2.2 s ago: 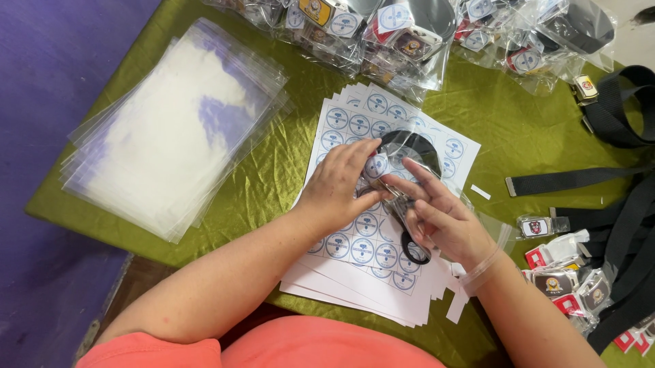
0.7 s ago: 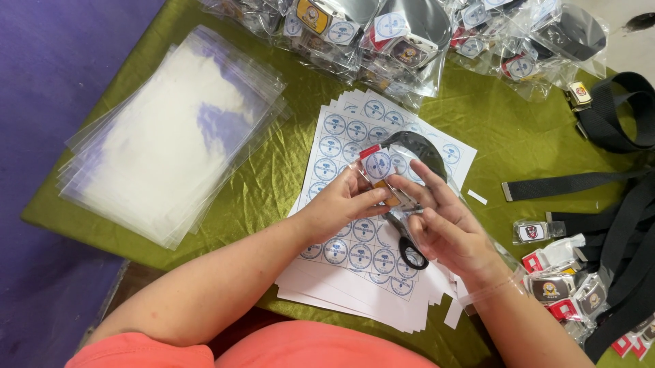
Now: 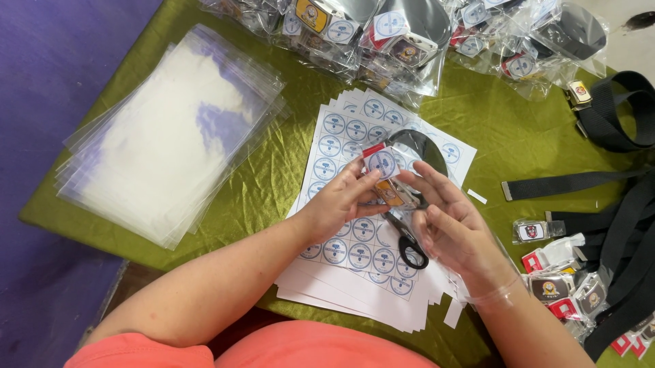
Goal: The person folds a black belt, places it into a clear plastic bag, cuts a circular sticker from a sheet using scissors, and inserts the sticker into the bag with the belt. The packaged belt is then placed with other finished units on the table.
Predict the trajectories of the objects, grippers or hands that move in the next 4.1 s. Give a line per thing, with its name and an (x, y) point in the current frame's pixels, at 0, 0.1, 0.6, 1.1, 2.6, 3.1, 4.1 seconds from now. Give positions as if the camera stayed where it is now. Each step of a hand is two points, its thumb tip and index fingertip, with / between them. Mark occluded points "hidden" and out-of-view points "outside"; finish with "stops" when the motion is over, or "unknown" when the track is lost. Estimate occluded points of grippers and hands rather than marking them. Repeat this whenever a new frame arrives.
coiled black belt in clear plastic bag: (407, 167) (409, 167) (407, 168) (400, 157) (423, 152) (415, 163) (424, 158)
left hand: (378, 171)/(384, 155) (384, 177)/(387, 155) (389, 188)/(389, 166) (374, 162)/(374, 149) (395, 117)/(385, 52) (404, 109)/(408, 109) (415, 120)/(415, 112)
right hand: (430, 210)/(419, 162) (428, 211)/(417, 162) (424, 214)/(415, 162) (444, 225)/(427, 178) (450, 183)/(467, 154) (445, 193)/(467, 142) (487, 169)/(495, 161)

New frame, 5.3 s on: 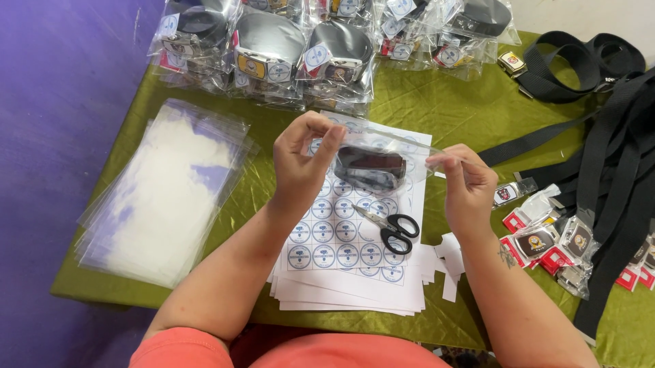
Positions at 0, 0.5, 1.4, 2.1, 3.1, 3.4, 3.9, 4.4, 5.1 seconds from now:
coiled black belt in clear plastic bag: (372, 165) (374, 163) (367, 170) (373, 149) (392, 148) (405, 140) (398, 145) (394, 151) (396, 160)
left hand: (343, 129)/(341, 137) (350, 149)/(357, 125) (345, 124)/(343, 119) (342, 123)/(341, 125) (362, 134)/(354, 117) (365, 135)/(368, 133) (368, 145)/(365, 138) (368, 146)/(362, 142) (369, 153)/(359, 143)
right hand: (447, 154)/(427, 165) (466, 140)/(444, 164) (443, 147)/(432, 154) (445, 147)/(434, 153) (401, 166)/(418, 139) (430, 154)/(429, 151) (425, 152)/(415, 154) (421, 154)/(408, 155) (420, 172)/(414, 168)

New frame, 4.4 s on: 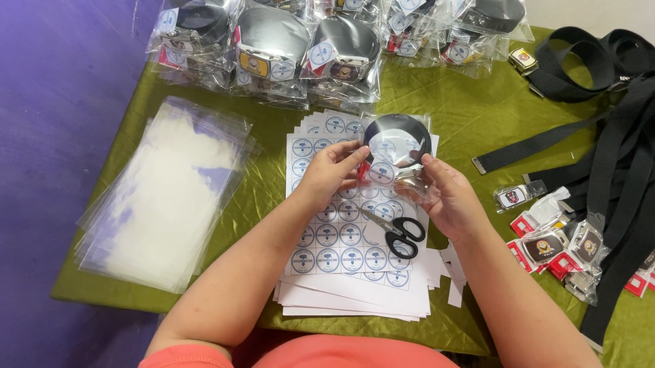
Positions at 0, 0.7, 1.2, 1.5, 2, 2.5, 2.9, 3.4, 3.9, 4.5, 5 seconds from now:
coiled black belt in clear plastic bag: (396, 152) (398, 166) (412, 176) (415, 173) (416, 176) (428, 150) (414, 98) (412, 100) (411, 98) (404, 93) (404, 93)
left hand: (369, 147)/(363, 142) (370, 156)/(360, 144) (321, 197)/(313, 173) (310, 181)/(311, 170) (314, 190)/(321, 184) (325, 225)/(330, 215) (360, 253)/(366, 247) (347, 242)/(354, 240) stops
right hand: (424, 156)/(411, 157) (423, 175)/(417, 170) (423, 188)/(443, 165) (430, 180)/(444, 160) (430, 185)/(444, 164) (442, 159)/(454, 142) (424, 112)/(436, 100) (425, 112)/(439, 104) (423, 109)/(449, 96) (412, 122)/(440, 81) (409, 132)/(418, 99)

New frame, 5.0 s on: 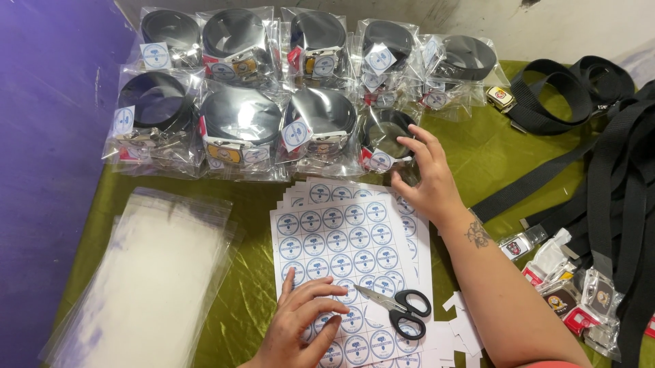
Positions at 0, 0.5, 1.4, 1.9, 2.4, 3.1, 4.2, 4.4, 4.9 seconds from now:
black belt with metal buckle: (536, 235) (536, 235) (536, 235) (536, 235) (536, 235) (495, 220) (307, 333) (317, 334) (360, 271)
left hand: (337, 320)/(345, 316) (338, 321)/(346, 317) (339, 323)/(346, 318) (343, 309)/(349, 308) (322, 280)/(330, 284) (382, 290)/(390, 254) outside outside (263, 257)/(269, 245)
right hand: (394, 174)/(398, 140) (381, 182)/(383, 138) (368, 182)/(370, 141) (364, 172)/(384, 126) (488, 171)/(493, 147) (484, 213)/(487, 194) (557, 192)/(540, 188) (613, 162)/(568, 201) (424, 211)/(431, 215)

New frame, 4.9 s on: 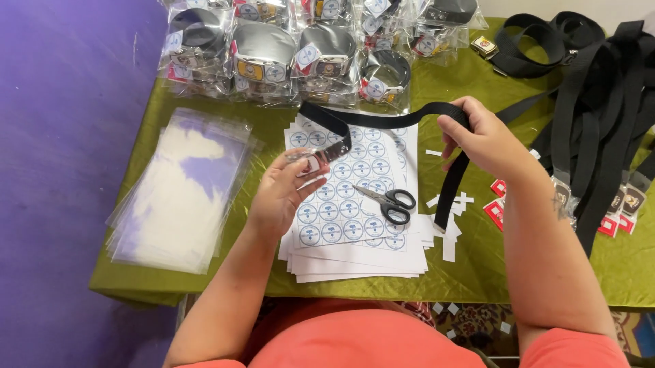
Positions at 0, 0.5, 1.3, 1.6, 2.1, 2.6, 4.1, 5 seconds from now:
black belt with metal buckle: (394, 121) (383, 123) (367, 115) (368, 113) (372, 118) (375, 120) (375, 121) (354, 115)
left hand: (303, 161)/(307, 154) (352, 172)/(352, 148) (327, 166)/(289, 137) (329, 167)/(303, 119) (323, 188)/(330, 145) (330, 170)/(329, 159) (316, 147)/(281, 117) (300, 149)/(289, 116)
right hand: (441, 118)/(446, 126) (458, 118)/(455, 105) (466, 168)/(442, 166) (451, 154)/(454, 155) (461, 131)/(464, 138) (445, 142)/(445, 147) (367, 190)/(375, 172) (399, 165)/(403, 142)

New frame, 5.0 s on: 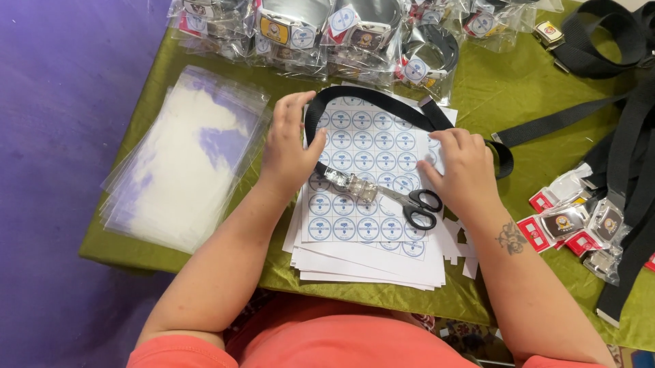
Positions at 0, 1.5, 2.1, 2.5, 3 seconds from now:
left hand: (321, 132)/(313, 94) (294, 137)/(302, 127) (320, 134)/(316, 122) (334, 209)/(338, 183) (346, 171)/(351, 164)
right hand: (425, 161)/(434, 137) (455, 147)/(457, 118) (439, 168)/(432, 149) (449, 155)/(423, 140) (439, 152)/(444, 144)

